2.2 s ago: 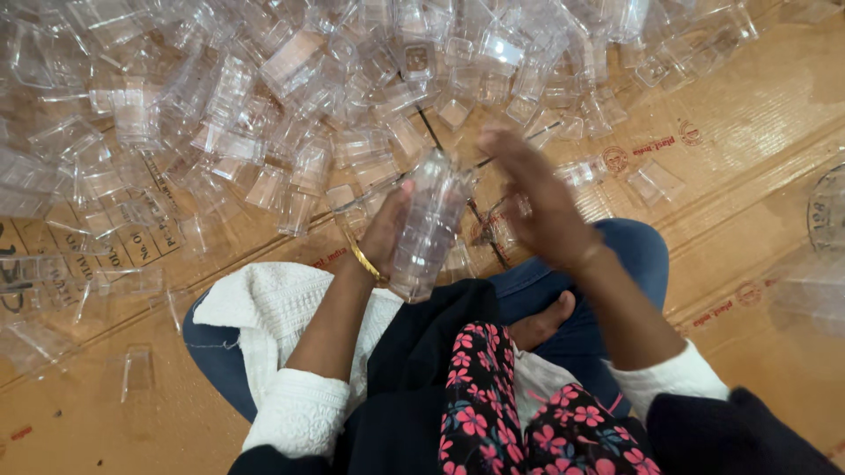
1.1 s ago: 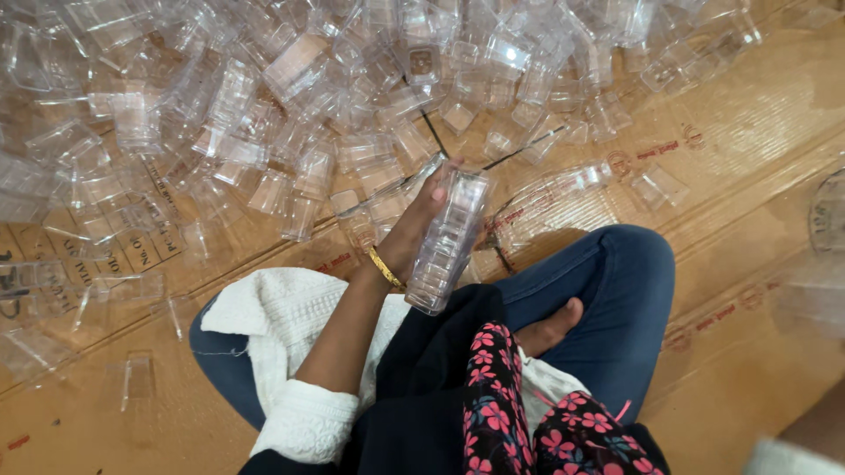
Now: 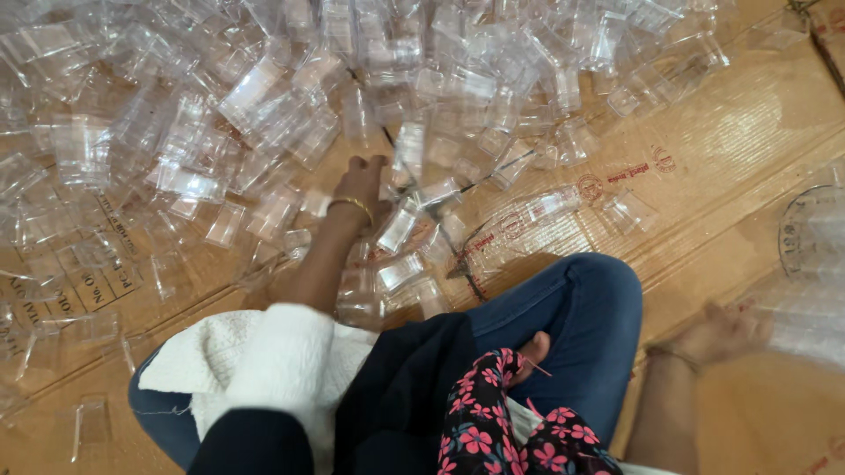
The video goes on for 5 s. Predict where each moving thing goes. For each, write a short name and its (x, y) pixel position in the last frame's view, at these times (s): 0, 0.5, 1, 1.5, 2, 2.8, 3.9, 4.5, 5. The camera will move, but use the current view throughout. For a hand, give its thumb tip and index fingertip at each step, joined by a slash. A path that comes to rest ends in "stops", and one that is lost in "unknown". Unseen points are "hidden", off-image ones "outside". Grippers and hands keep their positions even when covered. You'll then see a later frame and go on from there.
stack of clear plastic cups: hidden (287, 224) (386, 274) (383, 282) (389, 274) (380, 275) (763, 332) stops
stack of clear plastic cups: hidden hidden hidden hidden hidden hidden hidden (356, 257) (420, 258)
left hand: (385, 195)/(372, 146) (333, 226)/(307, 190) (427, 256)/(422, 215) (416, 236)/(399, 237) (427, 236)/(423, 202) (401, 207)/(420, 188) (376, 157)/(369, 99) (345, 201)/(382, 181) (418, 237)/(421, 192)
right hand: (716, 298)/(745, 289) (405, 235)/(408, 202) (460, 222)/(463, 216) (475, 231)/(480, 185) (461, 218)/(449, 216) (459, 226)/(446, 193) (698, 315)/(726, 308) (466, 178)/(469, 162) (477, 191)/(470, 199)

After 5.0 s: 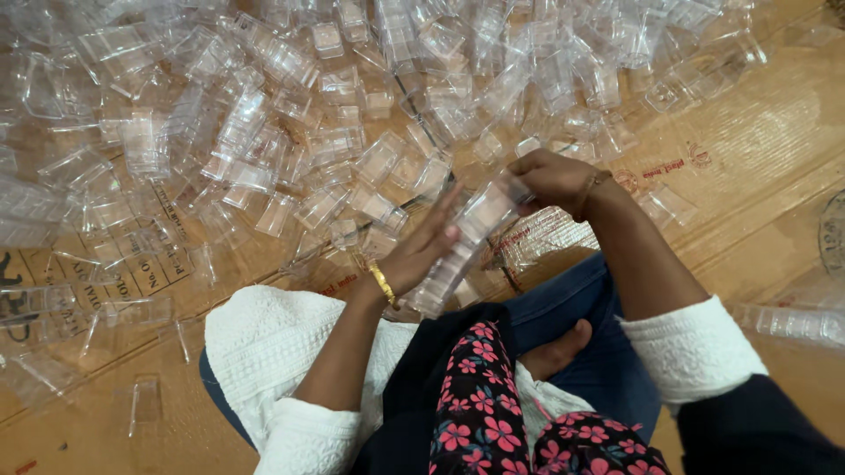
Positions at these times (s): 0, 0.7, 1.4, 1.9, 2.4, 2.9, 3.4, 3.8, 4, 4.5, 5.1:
stack of clear plastic cups: (465, 247) (505, 271) (826, 279) (809, 274) stops
stack of clear plastic cups: hidden hidden hidden (384, 229) (438, 271) (447, 251) (694, 356) (818, 364) (804, 355) stops
stack of clear plastic cups: hidden hidden hidden hidden hidden hidden hidden hidden hidden (358, 213) (414, 261)
left hand: (456, 230)/(458, 187) (431, 207)/(463, 194) (402, 169)/(393, 167) (397, 216)/(369, 203) (451, 242)/(444, 213) (431, 216)/(449, 204) (499, 229)/(502, 220) (336, 186)/(311, 140) (373, 183)/(365, 160) (353, 202)/(344, 173) (419, 233)/(418, 208)
right hand: (509, 188)/(501, 196) (524, 267)/(536, 220) (786, 235)/(797, 235) (463, 160)/(467, 155) (471, 225)/(472, 235) (493, 195)/(493, 195) (645, 296)/(640, 276) (772, 325)/(776, 341) (758, 329)/(766, 336) (422, 231)/(402, 211) (453, 238)/(456, 216)

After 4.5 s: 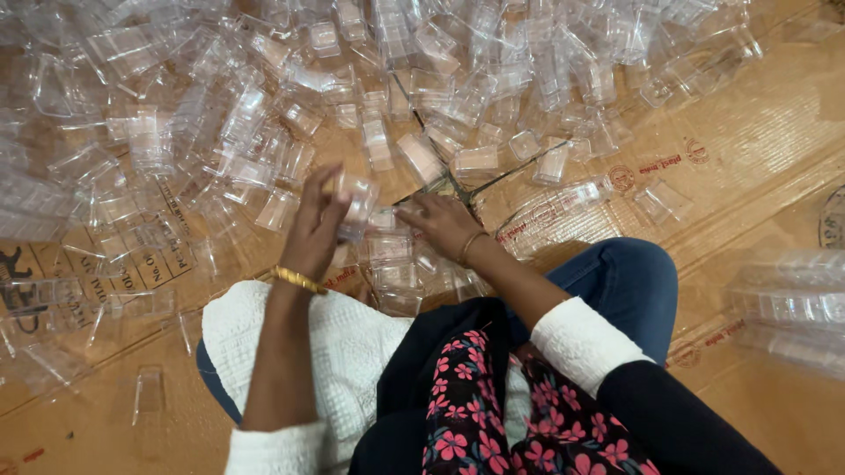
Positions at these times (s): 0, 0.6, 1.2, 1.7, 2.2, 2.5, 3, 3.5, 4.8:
stack of clear plastic cups: (354, 207) (410, 257) (418, 252) (426, 260) (768, 353) (796, 368) (806, 353) stops
stack of clear plastic cups: hidden hidden hidden hidden hidden hidden (413, 161) (430, 241) (441, 247)
left hand: (351, 198)/(343, 170) (417, 229)/(417, 206) (411, 209)/(429, 196) (413, 209)/(437, 185) (470, 211)/(466, 194) (380, 166)/(370, 143) (403, 192)/(406, 175) (426, 224)/(432, 203) (414, 195)/(449, 189)
right hand: (421, 228)/(401, 208) (452, 236)/(455, 214) (492, 170)/(500, 165) (487, 203)/(475, 190) (696, 336)/(725, 317) (787, 339)/(790, 340) (724, 329)/(757, 329) (558, 176)/(574, 150) (514, 247)/(519, 213)

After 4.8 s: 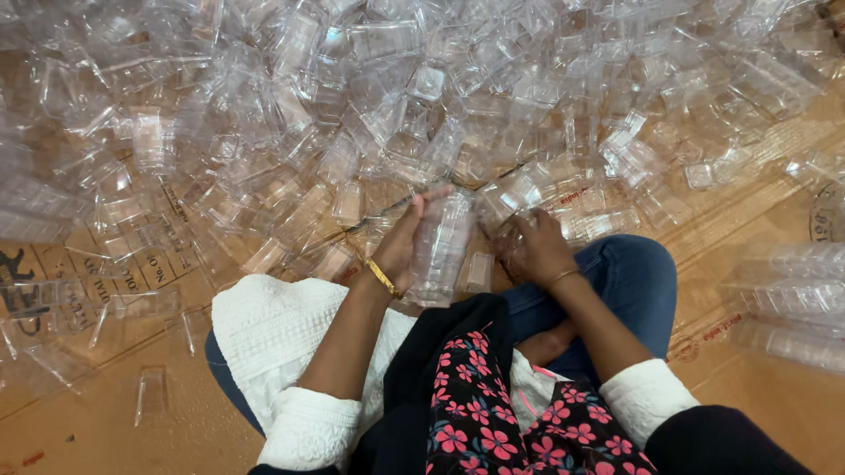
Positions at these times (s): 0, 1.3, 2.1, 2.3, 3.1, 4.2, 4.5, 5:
stack of clear plastic cups: hidden (406, 201) (393, 238) (311, 191) (437, 310) (427, 321) (435, 339) (433, 295)
single clear plastic cup: hidden hidden hidden (335, 357) (68, 460) stops
left hand: (415, 196)/(449, 190) (414, 192)/(381, 152) (385, 177)/(398, 152) (290, 103)/(315, 87) (449, 231)/(462, 209) (455, 281)/(447, 249) (478, 318)/(456, 281) (452, 257)/(448, 232)
right hand: (513, 248)/(517, 214) (488, 265)/(507, 213) (546, 185)/(565, 173) (359, 388)/(346, 342) (542, 219)/(535, 215) (473, 247)/(454, 249) (467, 244)/(467, 229) (475, 211)/(469, 205)

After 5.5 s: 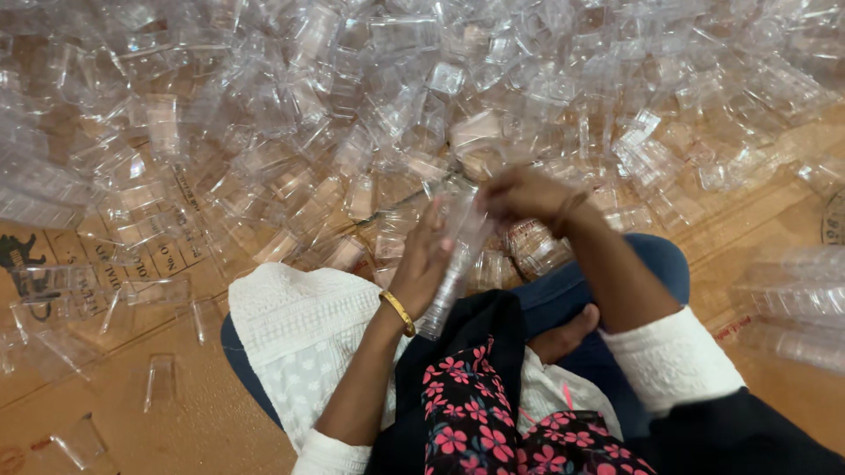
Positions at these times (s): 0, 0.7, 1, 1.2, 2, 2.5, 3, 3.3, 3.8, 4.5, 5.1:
stack of clear plastic cups: (452, 267) (527, 304) (755, 370) (802, 359) (802, 338) stops
stack of clear plastic cups: hidden hidden hidden hidden (455, 220) (447, 234) (479, 270) (448, 258) (437, 252) (432, 254) (454, 260)
left hand: (446, 243)/(438, 208) (479, 237)/(504, 226) (461, 206)/(457, 178) (434, 206)/(430, 171) (441, 230)/(430, 204) (457, 243)/(420, 217) (474, 263)/(470, 219) (446, 228)/(446, 223) (433, 218)/(443, 213) (414, 209)/(433, 199) (432, 210)/(456, 195)
right hand: (491, 198)/(486, 200) (532, 336)/(544, 276) (730, 351)/(761, 364) (747, 326)/(782, 360) (574, 243)/(584, 234) (551, 225)/(547, 216) (508, 219)/(501, 219) (513, 169)/(521, 148) (480, 153)/(487, 140) (451, 109)/(453, 100) (497, 198)/(481, 166)

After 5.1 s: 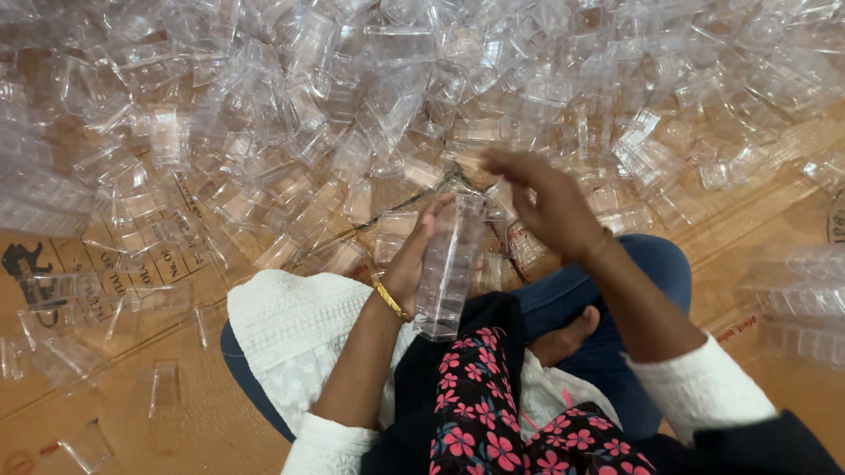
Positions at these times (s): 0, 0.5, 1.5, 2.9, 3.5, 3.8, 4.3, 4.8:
stack of clear plastic cups: (449, 267) (814, 357) (820, 368) stops
stack of clear plastic cups: hidden (425, 179) (418, 226) (404, 247) (431, 251) (442, 249) (437, 255) (447, 256)
left hand: (428, 215)/(453, 199) (441, 185)/(427, 162) (407, 208)/(401, 177) (365, 185)/(400, 199) (435, 214)/(430, 191) (427, 207)/(449, 186) (414, 195)/(454, 183) (429, 198)/(450, 187)
right hand: (494, 202)/(477, 170) (755, 337)/(761, 342) (526, 218)/(534, 203) (438, 236)/(473, 205) (482, 200)/(489, 205) (497, 188)/(485, 180) (504, 231)/(485, 184) (495, 251)/(482, 201)

